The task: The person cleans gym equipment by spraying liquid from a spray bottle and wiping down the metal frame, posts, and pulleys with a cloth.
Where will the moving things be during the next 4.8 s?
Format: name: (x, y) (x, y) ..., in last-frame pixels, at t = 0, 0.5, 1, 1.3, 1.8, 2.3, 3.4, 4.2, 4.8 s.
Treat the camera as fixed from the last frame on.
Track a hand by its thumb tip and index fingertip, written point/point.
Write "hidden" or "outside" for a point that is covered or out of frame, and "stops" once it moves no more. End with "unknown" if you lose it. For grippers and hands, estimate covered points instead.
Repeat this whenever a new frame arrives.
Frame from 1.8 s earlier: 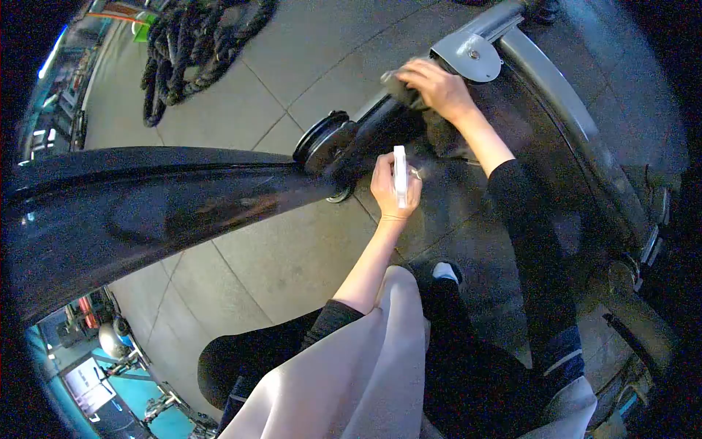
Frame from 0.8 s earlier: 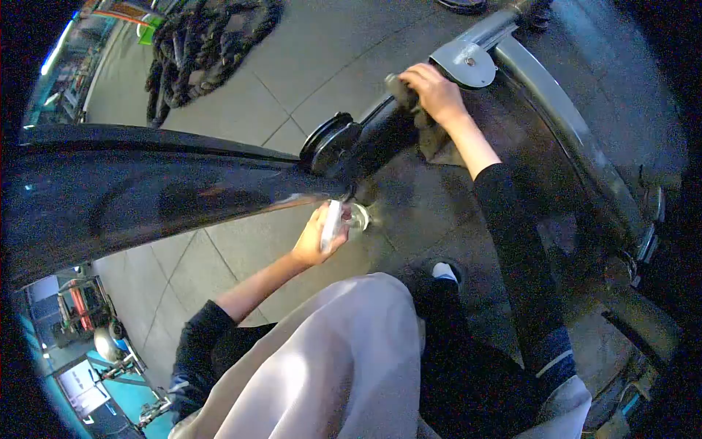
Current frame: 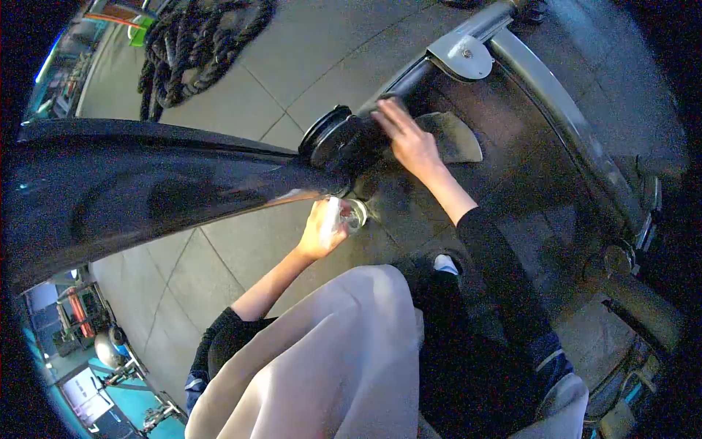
clear spray bottle with white trigger: (343, 215) (343, 215) (344, 216) (343, 216) (342, 216) (342, 216) (346, 227) (327, 244) (329, 247)
dark gray-brown cleaning cloth: (393, 121) (423, 119) (425, 104) (420, 105) (388, 132) (421, 124) (334, 185) (314, 209) (297, 203)
left hand: (346, 227)/(345, 208) (347, 229)/(347, 208) (347, 229)/(346, 209) (345, 229)/(345, 210) (343, 228)/(344, 211) (344, 227)/(344, 208) (349, 235)/(349, 218) (344, 249)/(335, 213) (342, 250)/(340, 230)
right hand: (401, 135)/(379, 114) (433, 78)/(426, 88) (420, 86)/(428, 66) (419, 89)/(428, 66) (382, 141)/(385, 113) (429, 85)/(418, 91) (334, 187)/(343, 190) (308, 189)/(308, 179) (286, 178)/(289, 169)

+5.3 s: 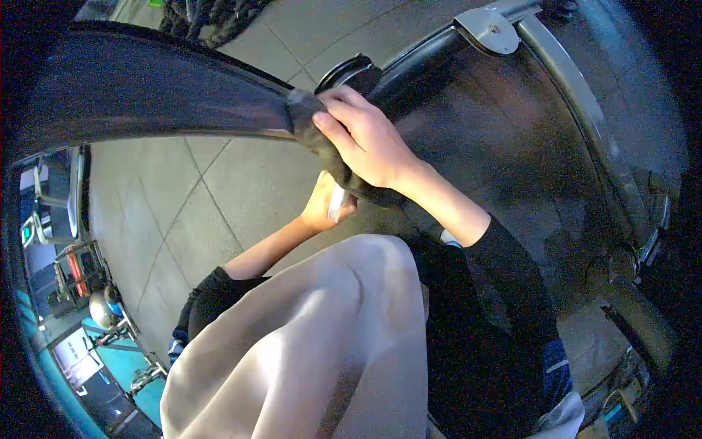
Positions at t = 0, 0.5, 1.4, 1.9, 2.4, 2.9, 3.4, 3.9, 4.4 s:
clear spray bottle with white trigger: (339, 201) (353, 189) (352, 174) (331, 189) (258, 217) (203, 200) (159, 173) (128, 153) (140, 83)
dark gray-brown cleaning cloth: (326, 147) (380, 165) (466, 105) (470, 122) (382, 126) (396, 143) (312, 163) (363, 178) (339, 168)
left hand: (354, 206)/(353, 189) (359, 201)/(358, 180) (355, 184)/(355, 164) (343, 194)/(347, 172) (265, 211)/(266, 192) (206, 185)/(203, 172) (154, 164)/(153, 159) (127, 143)/(128, 134) (142, 72)/(149, 63)
right hand: (319, 121)/(319, 114) (382, 135)/(383, 137) (509, 53)/(513, 52) (461, 73)/(464, 66) outside (379, 47)/outside (283, 79)/(323, 41) (411, 148)/(431, 110) (373, 171)/(398, 99)

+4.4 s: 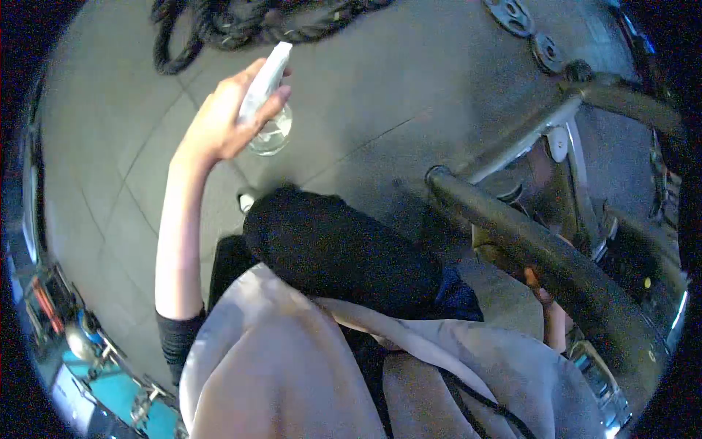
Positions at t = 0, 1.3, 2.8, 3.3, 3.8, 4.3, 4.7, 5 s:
clear spray bottle with white trigger: (267, 110) (515, 35) (537, 83) (553, 88) stops
dark gray-brown cleaning cloth: (499, 252) (509, 247) (563, 247) (504, 255) (459, 255) (407, 199) (416, 222) (420, 216)
left hand: (283, 91)/(281, 73) (495, 47)/(506, 45) (523, 85)/(527, 88) (536, 82)/(535, 82) (535, 80)/(548, 89) (608, 69)/(599, 87) (478, 14)/(446, 13) (572, 48)/(559, 42)
right hand: (524, 262)/(547, 235) (518, 264)/(525, 263) (569, 282)/(563, 271) (516, 281)/(511, 280) (456, 281)/(455, 286) (406, 267)/(406, 283) (419, 273)/(414, 290) (431, 274)/(423, 283)

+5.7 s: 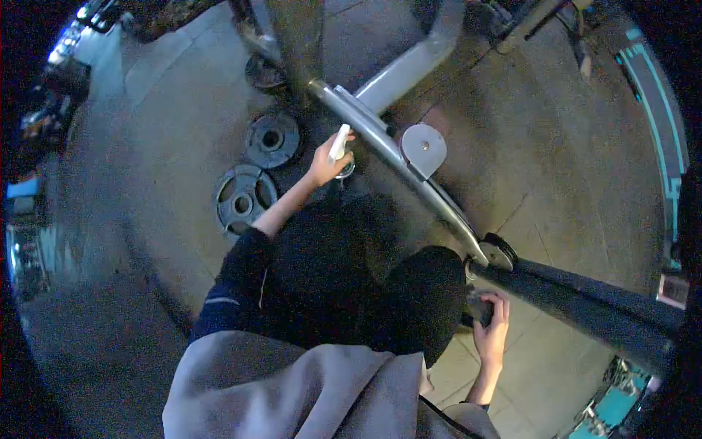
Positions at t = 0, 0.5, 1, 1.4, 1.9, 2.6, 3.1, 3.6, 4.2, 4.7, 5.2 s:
clear spray bottle with white trigger: (342, 155) (311, 159) (306, 150) (295, 143) (298, 154) (319, 172) (318, 173) (292, 158) (331, 185) (304, 173) (309, 176)
dark gray-brown cleaning cloth: (477, 309) (474, 246) (490, 281) (477, 274) (494, 268) (467, 259) (455, 258) (456, 261) (444, 255) (356, 137) (345, 134)
left hand: (353, 156)/(347, 132) (316, 145)/(315, 130) (307, 120)/(311, 116) (297, 112)/(302, 110) (304, 132)/(307, 131) (331, 158)/(336, 155) (337, 165)/(343, 160) (300, 128)/(301, 132) (346, 182)/(348, 178) (309, 180)/(306, 156) (312, 183)/(307, 159)
right hand: (476, 323)/(483, 302) (491, 255)/(492, 233) (504, 309)/(521, 300) (507, 307)/(531, 295) (542, 318)/(562, 313) (509, 293)/(536, 287) (494, 284)/(528, 277) (494, 287)/(528, 281) (478, 282)/(510, 276) (377, 129)/(384, 89) (355, 122)/(343, 100)

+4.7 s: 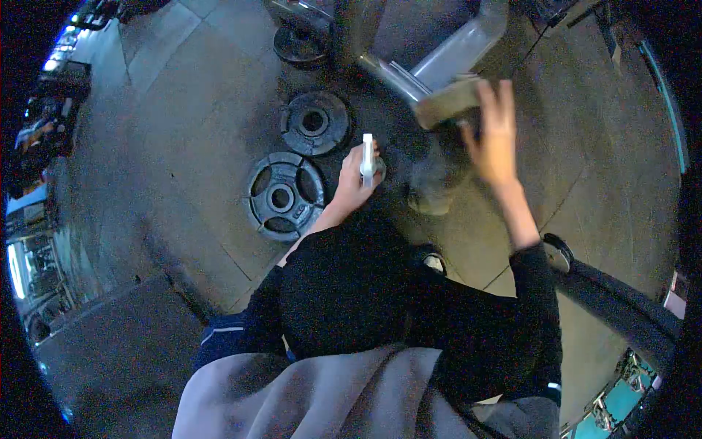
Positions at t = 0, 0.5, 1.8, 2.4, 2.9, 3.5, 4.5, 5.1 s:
dark gray-brown cleaning cloth: (446, 132) (409, 119) (422, 126) (411, 110) (428, 116) (393, 97) (428, 125) (400, 95)
left hand: (378, 173)/(376, 147) (378, 176)/(372, 149) (411, 120)/(438, 98) (390, 103)/(420, 81) (430, 127)/(453, 121) (372, 90)/(381, 66) (417, 76)/(429, 91) (375, 55)/(384, 67)
right hand: (467, 124)/(484, 83) (420, 105)/(406, 80) (435, 121)/(434, 94) (423, 265)/(418, 250) (413, 274)/(409, 253) (412, 273)/(407, 253) (416, 271)/(412, 251) (416, 271)/(413, 251)

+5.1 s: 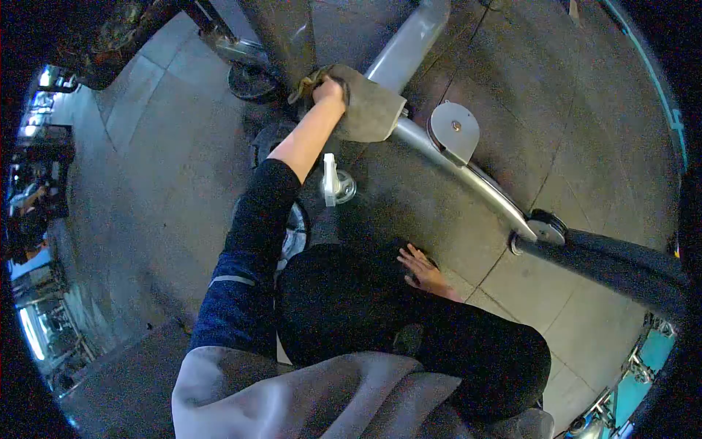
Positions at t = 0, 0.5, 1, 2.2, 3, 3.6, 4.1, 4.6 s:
dark gray-brown cleaning cloth: (356, 106) (391, 124) (455, 192) (460, 222) (447, 220) (464, 219) (465, 218) (481, 202)
left hand: (323, 73)/(336, 82) (414, 120)/(398, 131) (449, 218)/(452, 199) (451, 231)/(455, 211) (411, 199)/(405, 196) (394, 163)/(394, 169) (376, 149)/(379, 165) (443, 208)/(444, 156)
right hand: (406, 279)/(398, 259) (406, 277)/(399, 256) (464, 234)/(447, 223) (508, 235)/(500, 221) (485, 238)/(490, 223) (540, 257)/(564, 234) (536, 265)/(543, 258) (534, 239)/(533, 227)

